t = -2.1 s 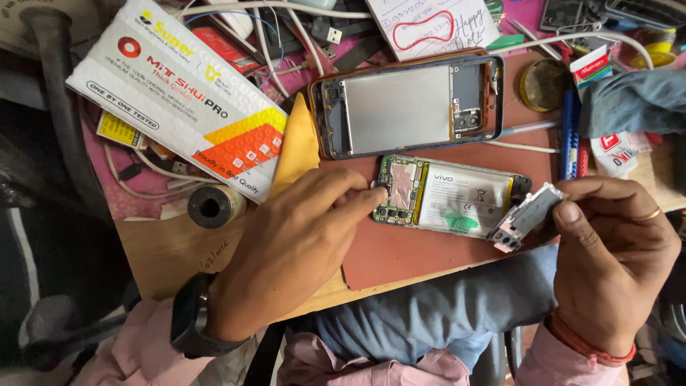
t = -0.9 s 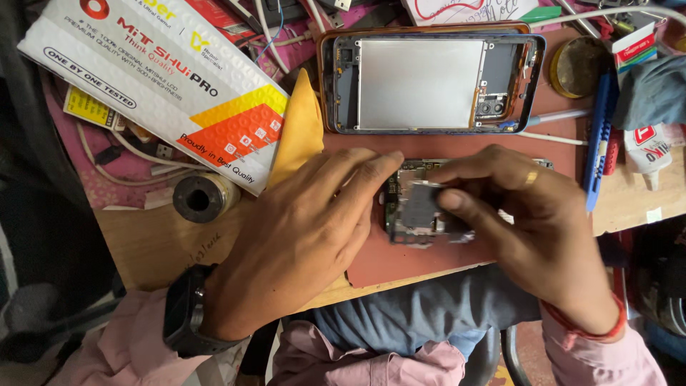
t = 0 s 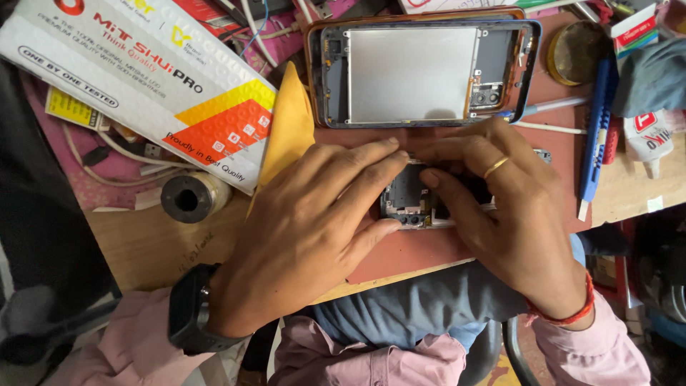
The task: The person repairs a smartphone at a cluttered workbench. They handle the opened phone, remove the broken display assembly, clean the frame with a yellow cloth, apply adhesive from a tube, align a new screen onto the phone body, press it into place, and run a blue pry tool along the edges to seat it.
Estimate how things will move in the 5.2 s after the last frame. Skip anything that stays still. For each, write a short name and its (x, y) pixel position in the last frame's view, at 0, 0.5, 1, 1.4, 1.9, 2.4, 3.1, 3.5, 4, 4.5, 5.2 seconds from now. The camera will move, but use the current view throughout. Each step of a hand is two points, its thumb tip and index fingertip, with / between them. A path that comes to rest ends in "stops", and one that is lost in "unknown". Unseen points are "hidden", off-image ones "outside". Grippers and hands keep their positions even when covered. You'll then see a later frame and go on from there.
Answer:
grey motherboard cover plate: (408, 195) (402, 197) (404, 192) (402, 194) (410, 191) (404, 192) (398, 195) (399, 197) (413, 208) (386, 212) (386, 212)
left hand: (393, 231)/(398, 151) (387, 228)/(390, 167) (390, 234)/(394, 169) (366, 233)/(386, 186) (422, 288)/(391, 202) (414, 276)/(376, 205) (410, 280)/(366, 206) (409, 283)/(372, 215) (385, 236)/(399, 194) (387, 244)/(391, 194) (366, 243)/(373, 197)
right hand: (431, 176)/(426, 148) (419, 185)/(423, 151) (432, 215)/(414, 176) (438, 233)/(417, 185) (450, 222)/(420, 179) (444, 224)/(417, 181) (436, 218)/(410, 180) (433, 217)/(409, 182) (446, 219)/(418, 178) (572, 179)/(578, 165) (583, 155)/(635, 107)

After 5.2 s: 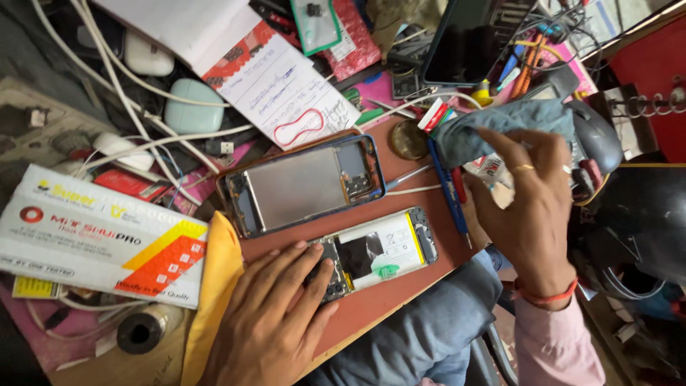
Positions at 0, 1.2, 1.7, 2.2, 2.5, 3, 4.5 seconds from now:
blue-framed display assembly with silver back: (302, 184) (302, 184) (302, 184) (319, 195) (324, 196) (313, 170) (302, 101)
left hand: (333, 304)/(326, 262) (335, 307)/(326, 263) (345, 306)/(332, 262) (346, 311)/(335, 264) stops
right hand: (474, 180)/(486, 139) (443, 172)/(432, 139) (311, 229)/(272, 141) (347, 232)/(289, 146) (356, 232)/(298, 158) (351, 183)/(334, 164) (333, 131)/(312, 116)

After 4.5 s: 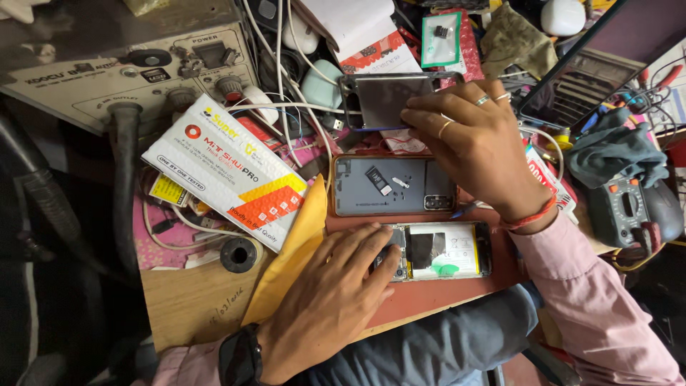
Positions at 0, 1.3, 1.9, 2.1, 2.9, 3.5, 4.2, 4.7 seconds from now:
white Mitshui Pro LCD package: (226, 172) (217, 120) (208, 144) (205, 153) stops
yellow cloth: (292, 249) (258, 180) (250, 218) (238, 224) stops
blue-grey rag: (616, 150) (616, 150) (616, 150) (616, 150) (627, 163) outside (648, 136) (648, 136)
T-7000 adhesive tube: (547, 178) (547, 178) (547, 178) (547, 178) (547, 178) (547, 178) (542, 234) (558, 221)
left hand: (391, 294)/(393, 248) (406, 320)/(413, 309) (392, 328)/(404, 314) (388, 324)/(396, 312) (326, 259)/(316, 271) (332, 267)/(325, 271) (351, 288)/(342, 293) (367, 286)/(356, 287)
right hand: (419, 133)/(408, 114) (312, 115)/(312, 88) (289, 167)/(277, 108) (375, 209)/(374, 169) (640, 179)/(653, 154) outside (583, 223)/(594, 213) (569, 228)/(577, 218)

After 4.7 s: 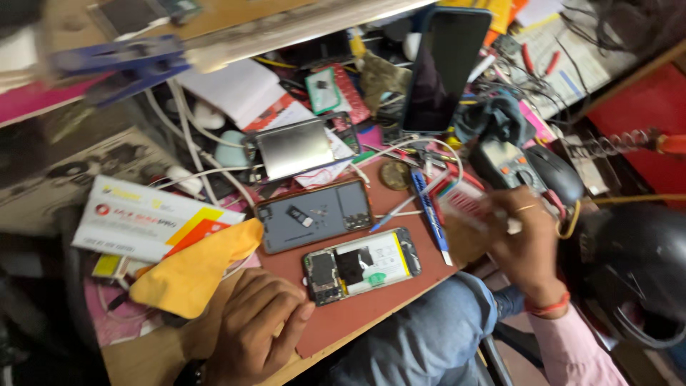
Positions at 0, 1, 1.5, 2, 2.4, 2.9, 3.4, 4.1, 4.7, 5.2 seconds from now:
T-7000 adhesive tube: (467, 204) (477, 162) stops
phone back cover in orange case: (315, 214) (315, 214) (317, 221) (311, 218) (282, 191) (285, 226) (269, 222) (295, 226) (320, 212) (317, 214)
red screwdriver: hidden hidden hidden hidden hidden hidden hidden (386, 177) (453, 191) (375, 212)
left hand: (307, 301)/(298, 304) (298, 259)/(265, 194) (286, 266)/(262, 196) (286, 258)/(266, 184) (255, 247)/(207, 161) (259, 274)/(218, 210) (242, 276)/(182, 223) (274, 274)/(227, 219) (302, 256)/(270, 189) (314, 282)/(303, 243)
right hand: (489, 207)/(490, 197) (394, 199)/(387, 175) (379, 193)/(368, 178) (372, 187)/(360, 171) (364, 151)/(347, 138) (359, 185)/(341, 166) (341, 191)/(332, 174) (410, 178)/(414, 164) (481, 170)/(491, 163) (387, 220)/(391, 207)

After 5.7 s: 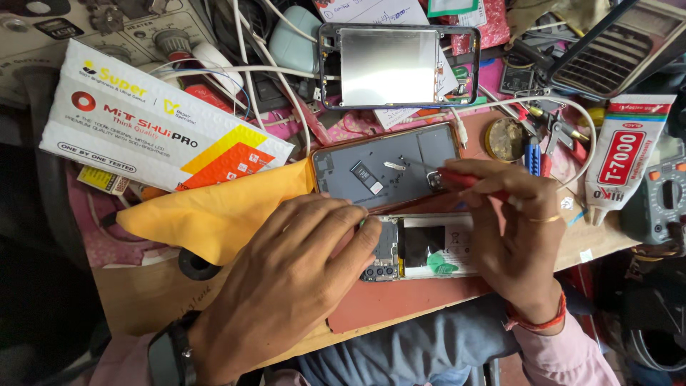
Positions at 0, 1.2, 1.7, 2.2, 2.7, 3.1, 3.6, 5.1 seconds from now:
red screwdriver: (459, 178) (460, 173) (461, 174) (482, 242) (460, 288) (457, 290) (456, 293) (459, 304)
left hand: (355, 263)/(369, 222) (363, 265)/(368, 221) (360, 263)/(366, 225) (347, 276)/(356, 248) (350, 300)/(357, 279) (366, 305)/(364, 292) (362, 303)/(366, 285) (351, 310)/(367, 282)
right hand: (473, 195)/(492, 181) (473, 191)/(496, 179) (473, 191)/(495, 179) (507, 248)/(536, 239) (476, 295)/(497, 291) (473, 296)/(496, 295) (476, 298)/(500, 296) (476, 312)/(511, 307)

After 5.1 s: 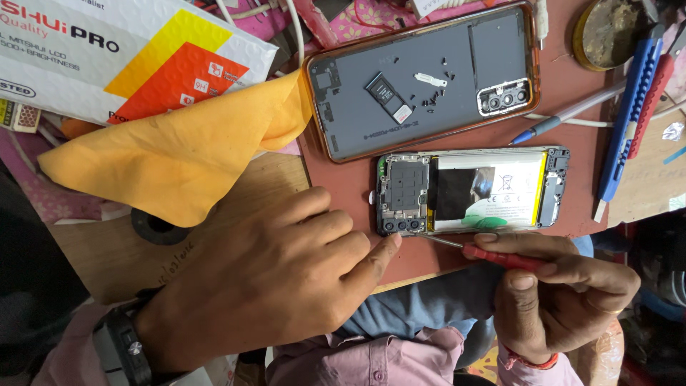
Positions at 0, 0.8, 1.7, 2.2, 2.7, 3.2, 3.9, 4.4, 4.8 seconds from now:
red screwdriver: (497, 257) (498, 258) (499, 257) (500, 257) (500, 257) (500, 257) (464, 269) (459, 250) (480, 253)
left hand: (365, 267)/(386, 234) (360, 266)/(384, 234) (363, 265)/(387, 233) (361, 269)/(386, 237) (366, 266)/(380, 239) (366, 267)/(376, 246) (359, 270)/(356, 255) (351, 261)/(364, 251) (348, 260)/(375, 247)
right hand: (519, 270)/(565, 263) (521, 273)/(562, 273) (524, 271)/(566, 271) (522, 271)/(565, 272) (524, 272)/(565, 273) (519, 268)/(564, 272) (467, 283)/(498, 283) (473, 255)/(582, 254) (483, 263)/(584, 263)

